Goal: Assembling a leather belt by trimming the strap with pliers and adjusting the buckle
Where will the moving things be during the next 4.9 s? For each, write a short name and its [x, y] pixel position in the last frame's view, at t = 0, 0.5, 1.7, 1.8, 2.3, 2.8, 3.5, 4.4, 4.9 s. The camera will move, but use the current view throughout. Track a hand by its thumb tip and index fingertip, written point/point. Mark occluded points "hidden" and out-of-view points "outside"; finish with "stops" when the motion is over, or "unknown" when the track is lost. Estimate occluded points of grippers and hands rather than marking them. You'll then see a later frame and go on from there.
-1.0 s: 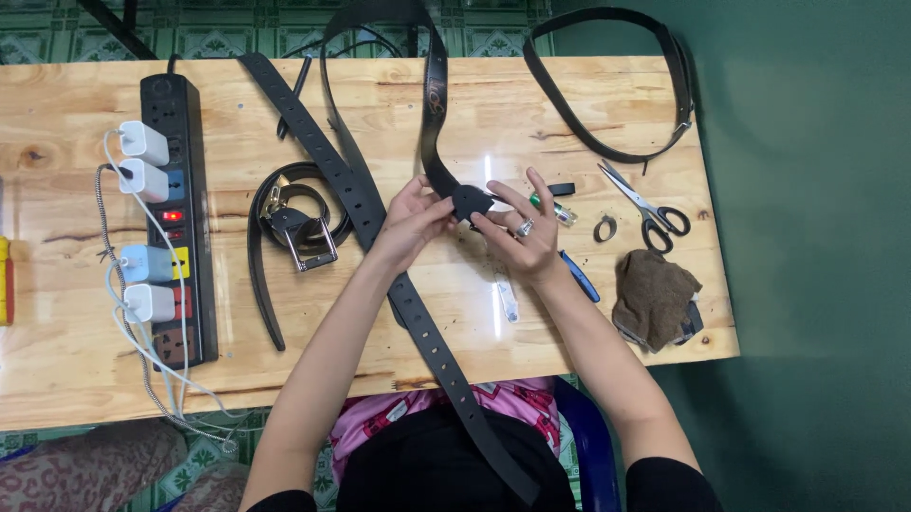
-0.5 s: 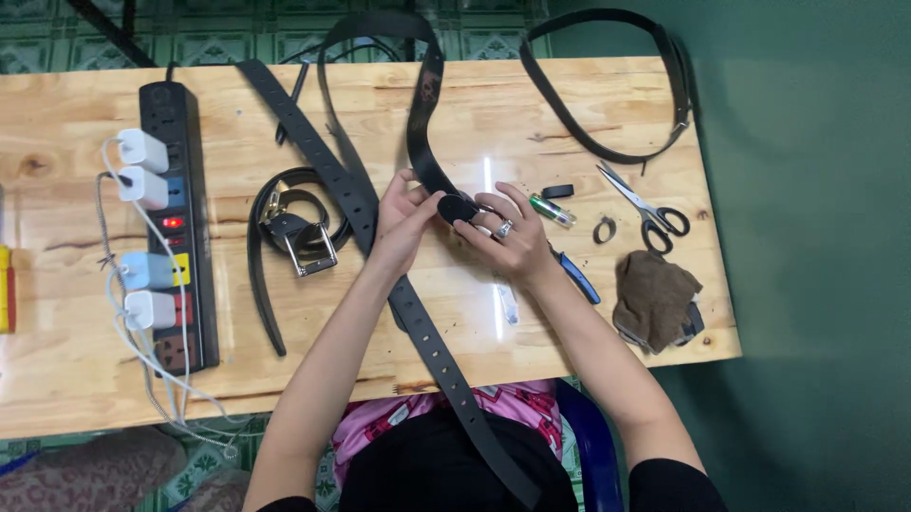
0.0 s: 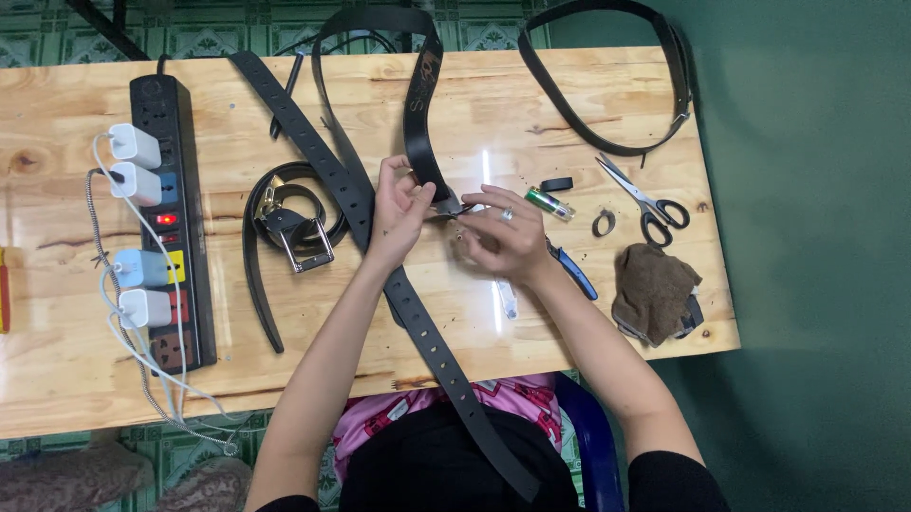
black leather belt with lettering and metal buckle: [423, 82] [425, 85] [446, 98] [445, 98] [437, 96] [432, 91] [440, 98] [454, 104] [455, 106]
left hand: [431, 184]/[415, 162] [433, 186]/[422, 167] [459, 214]/[446, 187] [460, 212]/[447, 184] [443, 198]/[430, 174] [436, 192]/[423, 171] [450, 208]/[435, 175] [466, 219]/[453, 192] [470, 224]/[457, 189]
right hand: [463, 232]/[459, 223] [487, 197]/[482, 191] [468, 210]/[468, 197] [469, 210]/[469, 198] [486, 196]/[484, 185] [487, 199]/[488, 188] [470, 213]/[472, 202] [474, 217]/[476, 203] [476, 215]/[482, 202]

